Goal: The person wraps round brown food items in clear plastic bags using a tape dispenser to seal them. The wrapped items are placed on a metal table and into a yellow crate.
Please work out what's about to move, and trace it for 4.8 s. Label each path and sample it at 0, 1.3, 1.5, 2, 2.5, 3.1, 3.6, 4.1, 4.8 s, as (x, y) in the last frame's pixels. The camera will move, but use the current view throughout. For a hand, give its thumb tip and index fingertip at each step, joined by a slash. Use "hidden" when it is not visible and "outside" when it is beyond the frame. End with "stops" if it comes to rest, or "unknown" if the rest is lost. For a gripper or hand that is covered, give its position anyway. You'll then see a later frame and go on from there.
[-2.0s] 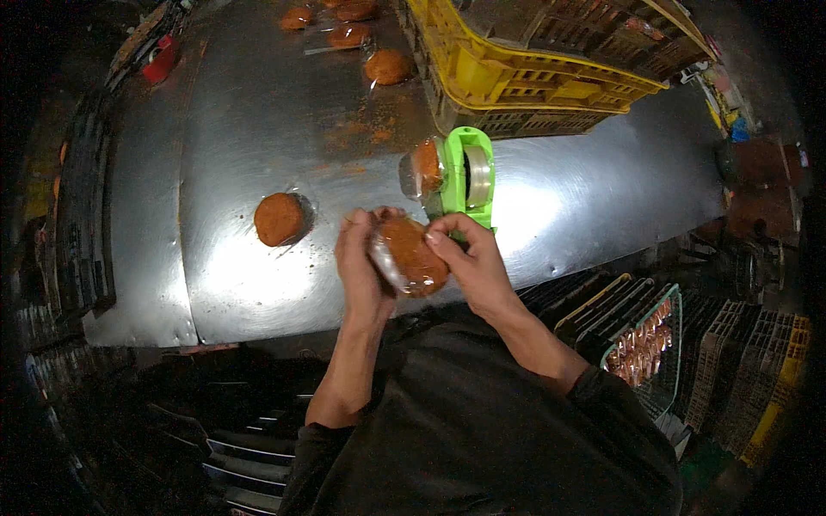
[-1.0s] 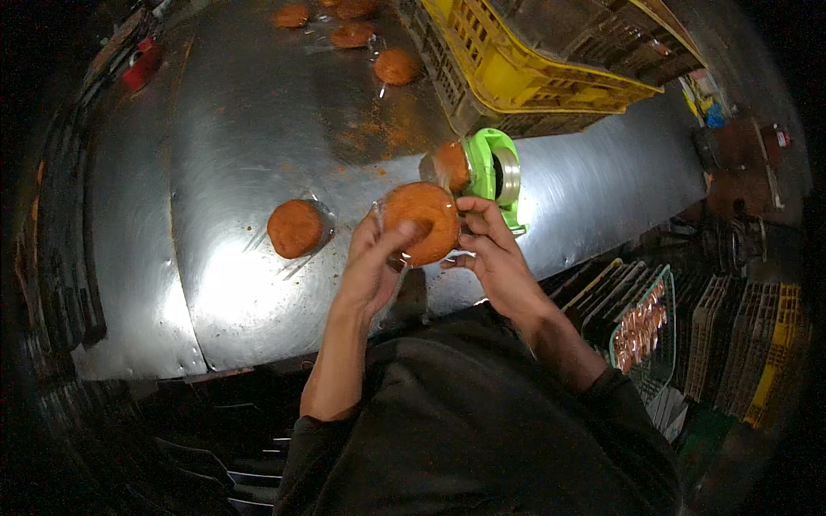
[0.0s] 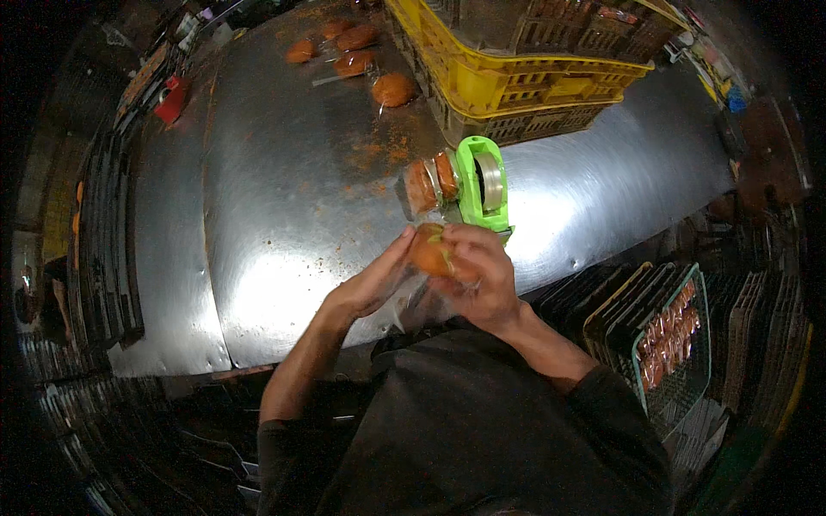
round brown bun in clear bag: (436, 252) (398, 279) (422, 273) (419, 257) (426, 290) (407, 259) (410, 189) (402, 194) (402, 194)
round brown bun in clear bag: (392, 89) (392, 89) (392, 89) (392, 89) (392, 89) (392, 89) (396, 87) (315, 190) (397, 291)
left hand: (404, 228)/(428, 230) (386, 250)/(391, 242) (417, 245)/(409, 224) (410, 237)/(399, 249) (408, 258)/(386, 257) (396, 228)/(374, 227) (421, 201)/(408, 192) (283, 184)/(296, 182) (370, 256)/(348, 238)
right hand: (434, 280)/(461, 238) (415, 270)/(410, 239) (439, 258)/(437, 233) (433, 241)/(439, 234) (502, 210)/(508, 214) (418, 243)/(421, 222) (394, 95)/(406, 86) (337, 206)/(327, 166) (441, 216)/(429, 217)

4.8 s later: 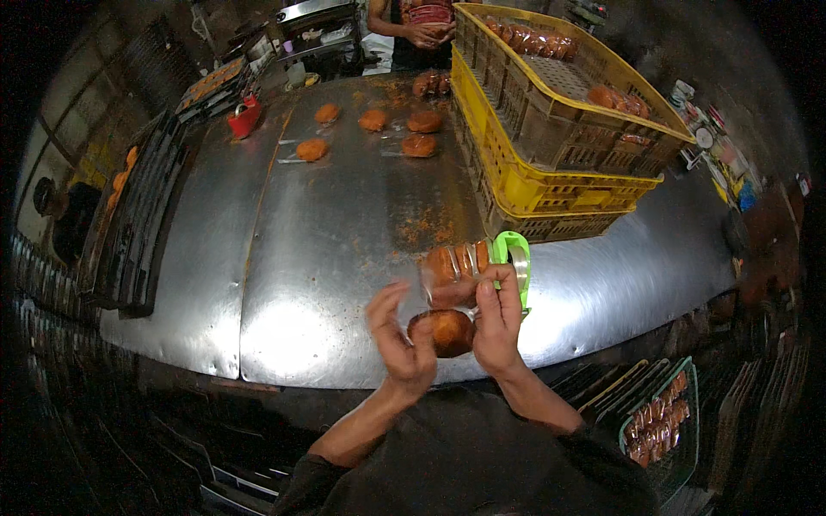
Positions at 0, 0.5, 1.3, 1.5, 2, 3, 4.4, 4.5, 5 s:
round brown bun in clear bag: (443, 332) (411, 334) (426, 314) (419, 332) (444, 326) (515, 385) (426, 263) stops
round brown bun in clear bag: hidden hidden hidden hidden hidden hidden (270, 222) (270, 222) (340, 254)
left hand: (424, 303)/(409, 286) (407, 304)/(407, 301) (406, 293)/(390, 295) (409, 306)/(390, 301) (436, 302)/(420, 295) (509, 361)/(502, 350) (430, 262)/(420, 264) (409, 257)/(386, 249) (350, 267)/(344, 258)
right hand: (484, 283)/(473, 283) (419, 327)/(423, 304) (473, 285)/(485, 272) (514, 299)/(520, 304) (485, 315)/(480, 322) (518, 330)/(520, 335) (503, 290)/(502, 285) (509, 288)/(507, 284) (437, 309)/(444, 279)

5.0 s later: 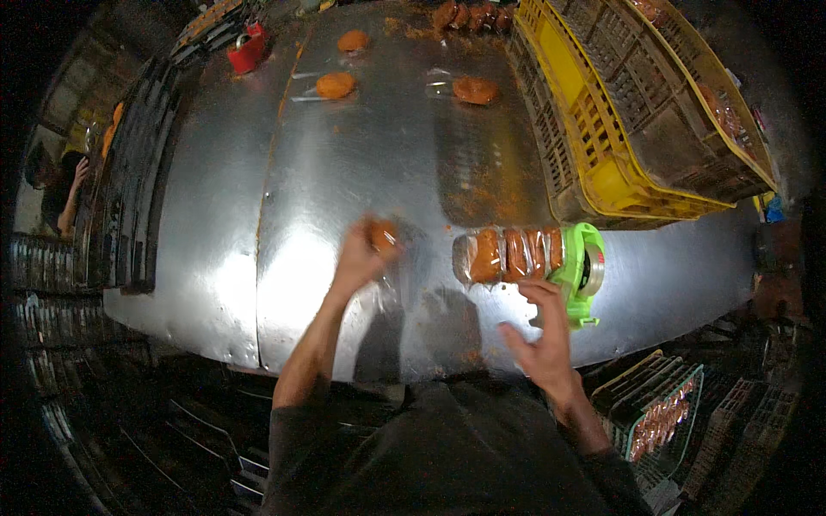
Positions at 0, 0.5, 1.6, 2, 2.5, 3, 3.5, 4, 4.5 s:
round brown bun in clear bag: (381, 237) (520, 390) (489, 394) (489, 355) (498, 342) (521, 340) (461, 293) (462, 261) (462, 261)
round brown bun in clear bag: hidden hidden hidden (496, 158) (496, 158) (496, 158) (496, 158) (430, 169) (506, 330)
left hand: (390, 246)/(378, 229) (465, 347)/(468, 319) (490, 361)/(489, 352) (479, 337)/(470, 323) (475, 313)/(454, 317) (507, 306)/(490, 307) (459, 286)/(444, 259) (396, 237)/(380, 233) (464, 324)/(457, 307)
right hand: (506, 323)/(521, 291) (530, 356)/(542, 335) (497, 369)/(506, 359) (501, 332)/(510, 331) (583, 299)/(583, 306) (527, 348)/(527, 340) (502, 273)/(497, 256) (434, 200)/(433, 150) (516, 320)/(525, 317)

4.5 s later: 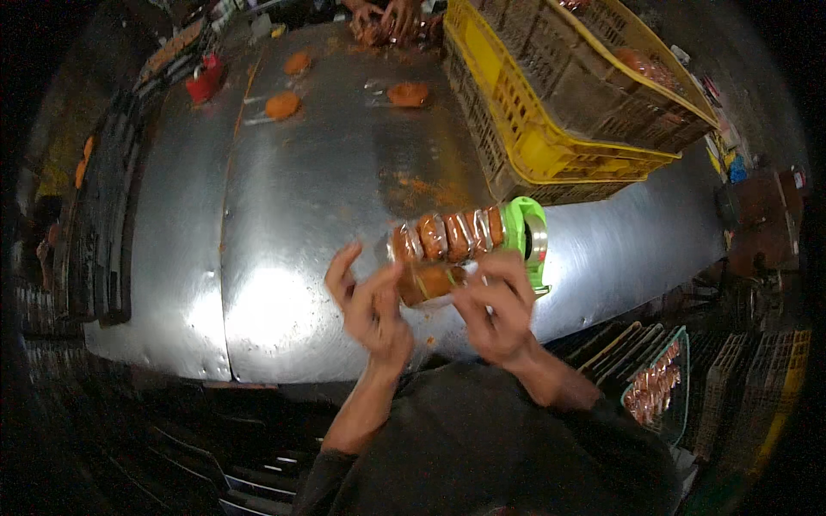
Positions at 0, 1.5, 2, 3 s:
round brown bun in clear bag: (430, 283) (438, 318) (459, 318) (533, 351)
left hand: (397, 288)/(391, 277) (430, 299)/(420, 287) (443, 292)/(425, 283) (526, 316)/(516, 302)
right hand: (450, 284)/(458, 279) (451, 295)/(450, 297) (539, 281)/(540, 282) (537, 335)/(540, 328)

